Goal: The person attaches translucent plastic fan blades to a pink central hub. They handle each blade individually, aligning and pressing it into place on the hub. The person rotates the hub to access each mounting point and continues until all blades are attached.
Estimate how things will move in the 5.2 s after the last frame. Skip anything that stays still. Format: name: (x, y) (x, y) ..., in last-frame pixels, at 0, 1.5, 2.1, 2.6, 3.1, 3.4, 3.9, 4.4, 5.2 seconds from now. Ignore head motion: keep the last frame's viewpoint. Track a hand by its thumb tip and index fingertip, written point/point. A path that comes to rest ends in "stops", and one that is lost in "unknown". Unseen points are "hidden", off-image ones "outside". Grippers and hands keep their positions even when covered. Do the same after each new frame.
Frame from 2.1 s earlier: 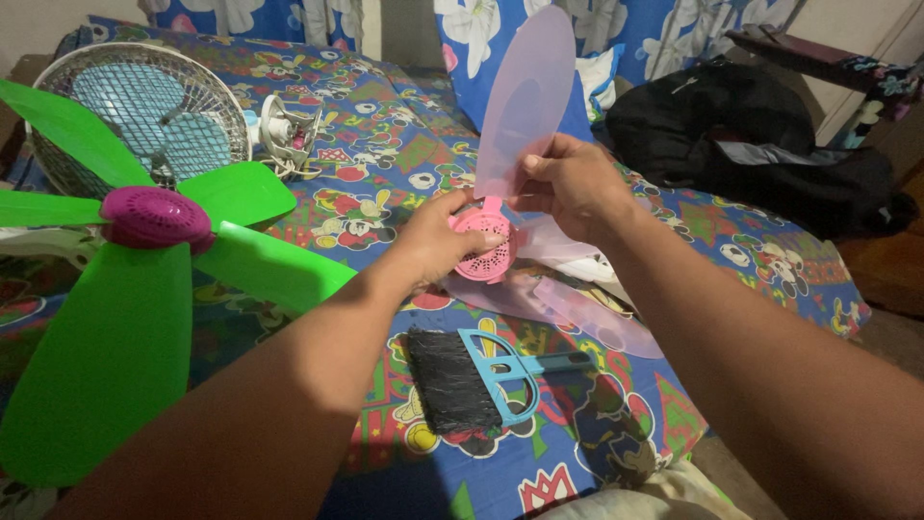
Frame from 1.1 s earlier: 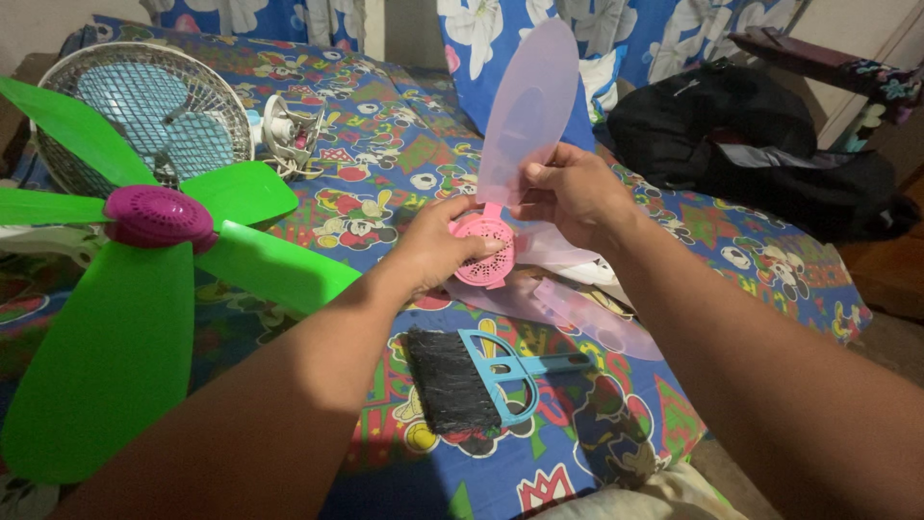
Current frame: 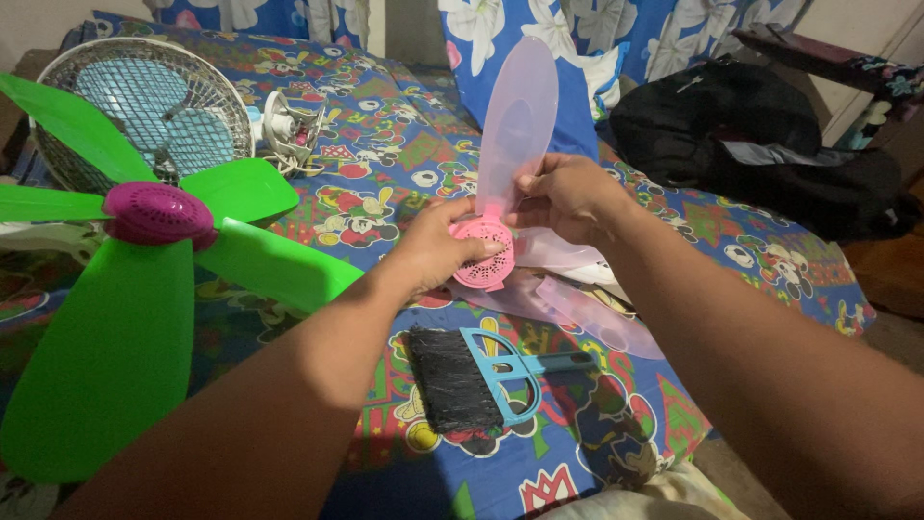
translucent pink fan blade: (518, 121) (531, 120) (528, 126) (533, 124) (536, 135) (531, 135) (521, 134) (502, 135) (498, 136)
left hand: (496, 248)/(488, 208) (501, 251)/(494, 208) (498, 255)/(481, 197) (501, 261)/(495, 195) (497, 265)/(492, 201) (495, 262)/(485, 202) (492, 255)/(475, 202) (480, 241)/(451, 201) (476, 238)/(451, 194)
right hand: (520, 174)/(515, 177) (530, 164)/(526, 163) (527, 168)/(523, 173) (534, 167)/(533, 166) (531, 180)/(531, 178) (528, 179)/(526, 178) (524, 189)/(517, 192) (532, 190)/(527, 182) (554, 205)/(542, 196)

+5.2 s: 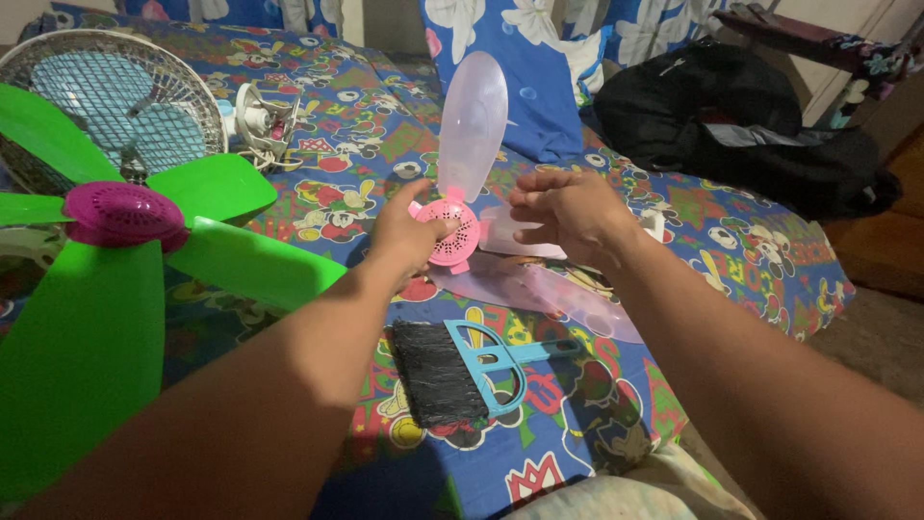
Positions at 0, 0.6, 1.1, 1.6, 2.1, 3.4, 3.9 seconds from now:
translucent pink fan blade: (580, 303) (580, 303) (580, 303) (580, 303) (587, 306) (562, 277) (514, 227)
left hand: (455, 229)/(428, 185) (457, 235)/(425, 195) (465, 237)/(425, 180) (476, 242)/(433, 172) (502, 269)/(486, 203) (498, 293)/(495, 240) (508, 284)/(489, 227)
right hand: (531, 193)/(520, 184) (545, 216)/(534, 207) (553, 230)/(545, 227) (568, 254)/(562, 246) (556, 267)/(555, 257) (542, 232)/(541, 224) (550, 151)/(535, 136)

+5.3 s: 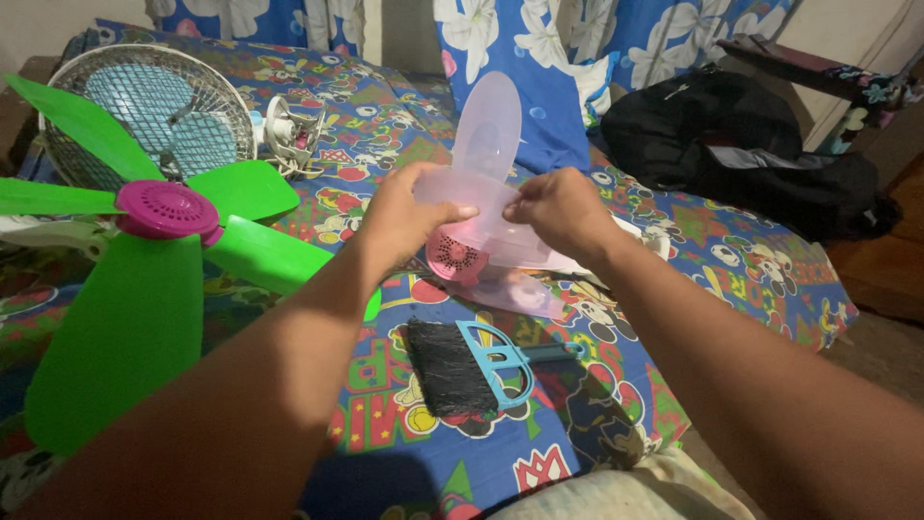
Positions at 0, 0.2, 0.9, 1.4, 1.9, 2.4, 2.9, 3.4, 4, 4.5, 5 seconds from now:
pink fan hub on white stand: (456, 253) (456, 253) (451, 246) (453, 244) (461, 250) (461, 244) (478, 230) (501, 209) (521, 193) (530, 183) (532, 182)
translucent pink fan blade: (487, 139) (487, 139) (491, 126) (497, 120) (511, 115) (494, 108) (531, 89) (561, 77) (597, 76) (612, 75) (615, 77)
translucent pink fan blade: (479, 212) (471, 196) (462, 169) (450, 152) (438, 132) (429, 127) (433, 99) (450, 80) (469, 74) (482, 62) (485, 65)
left hand: (467, 212)/(449, 183) (457, 224)/(444, 206) (454, 262)/(415, 221) (448, 262)/(432, 227) (457, 263)/(440, 230) (455, 270)/(437, 243) (466, 253)/(456, 229) (482, 232)/(476, 200) (505, 213)/(501, 173) (509, 207)/(508, 161) (522, 190)/(506, 146)
right hand: (509, 214)/(510, 209) (505, 203)/(506, 202) (496, 182)/(497, 184) (481, 167)/(476, 168) (474, 152)/(458, 150) (472, 146)/(455, 142) (475, 130)/(457, 117) (492, 112)/(476, 104) (508, 107)/(494, 100) (519, 95)/(506, 90) (517, 91)/(509, 91)

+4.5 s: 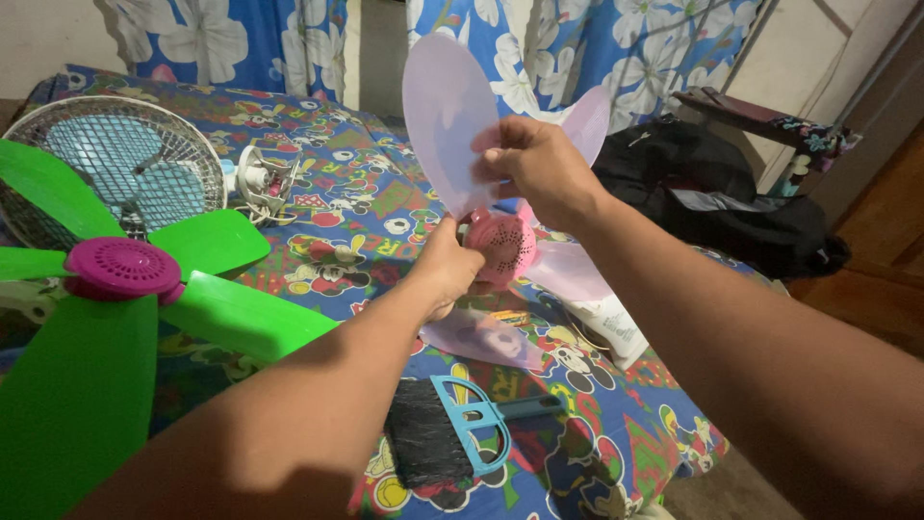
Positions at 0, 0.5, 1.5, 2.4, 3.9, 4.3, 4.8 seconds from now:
pink fan hub on white stand: (501, 247) (503, 249) (502, 245) (503, 233) stops
translucent pink fan blade: (580, 133) (583, 136) (569, 150) (570, 146) (565, 142) (565, 144) (558, 146)
translucent pink fan blade: (452, 124) (455, 126) (412, 139) (414, 137) (413, 181) (403, 169) (405, 161)
left hand: (484, 260)/(482, 214) (496, 246)/(480, 201) (454, 194)/(461, 201) (455, 192)/(469, 199) (441, 205)/(448, 202) (442, 194)/(442, 187) (430, 182)/(430, 177)
right hand: (491, 154)/(478, 148) (488, 149)/(480, 150) (549, 198)/(544, 203) (481, 268)/(533, 201) (476, 252)/(533, 193) (477, 256)/(533, 195) (476, 260)/(527, 197)

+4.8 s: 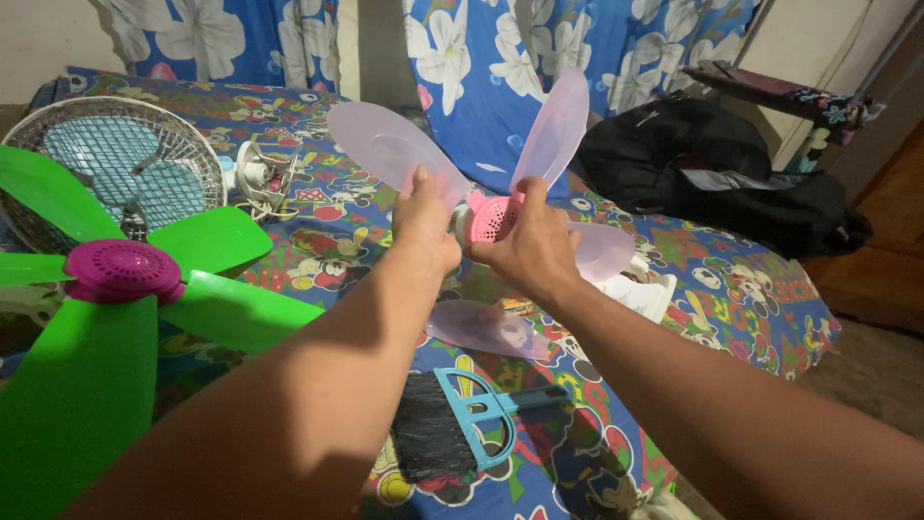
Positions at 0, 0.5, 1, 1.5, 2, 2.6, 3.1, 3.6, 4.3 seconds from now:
translucent pink fan blade: (397, 153) (402, 146) (399, 145) (402, 140) (404, 147) (414, 142) (414, 124) (425, 127) (416, 137)
left hand: (423, 173)/(424, 169) (428, 169)/(429, 169) (427, 163)/(424, 159) (439, 171)/(434, 162) (449, 188)/(457, 194) (465, 188)/(474, 192) (464, 167)/(479, 169) (471, 180)/(485, 179) (509, 217)/(501, 210)
right hand: (472, 252)/(523, 186) (467, 253)/(518, 189) (463, 255)/(516, 188) (463, 257)/(516, 192) (466, 258)/(512, 193) (465, 251)/(522, 184) (485, 261)/(531, 183) (488, 266)/(525, 184) (491, 267)/(520, 188)

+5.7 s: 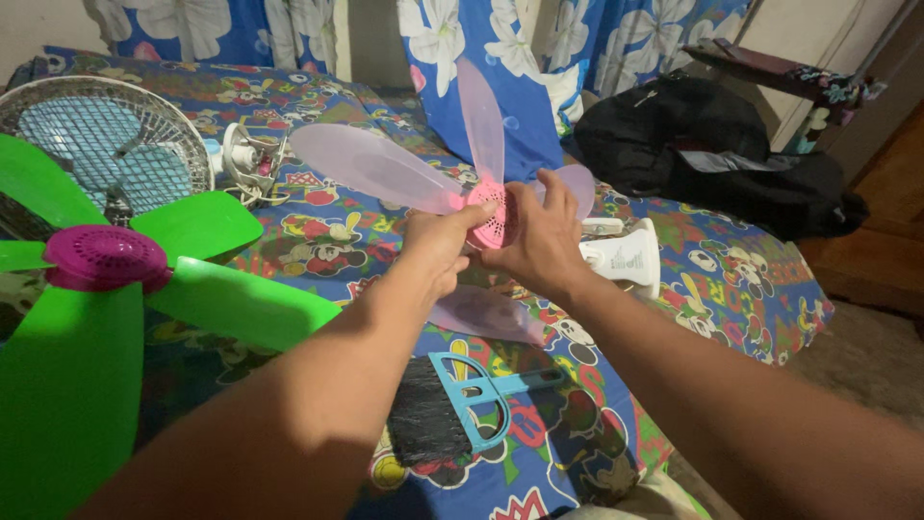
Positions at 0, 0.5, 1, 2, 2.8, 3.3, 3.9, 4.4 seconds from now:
pink fan hub on white stand: (488, 217) (483, 218) (484, 219) (455, 241) (451, 243) (445, 234) stops
translucent pink fan blade: (481, 123) (463, 123) (454, 124) (423, 160) (427, 161) (409, 166) stops
translucent pink fan blade: (375, 166) (366, 184) (364, 198) (336, 227) stops
left hand: (490, 206)/(475, 201) (488, 217)/(473, 200) (491, 219)/(486, 210) (454, 239)/(442, 239) (461, 241)/(439, 255) (443, 237)/(438, 242) stops
right hand: (482, 263)/(509, 184) (482, 269)/(501, 185) (481, 266)/(495, 185) (490, 297)/(494, 245) (481, 314)/(497, 269) (482, 316)/(494, 277) (475, 341)/(501, 290) (506, 300)/(522, 288)

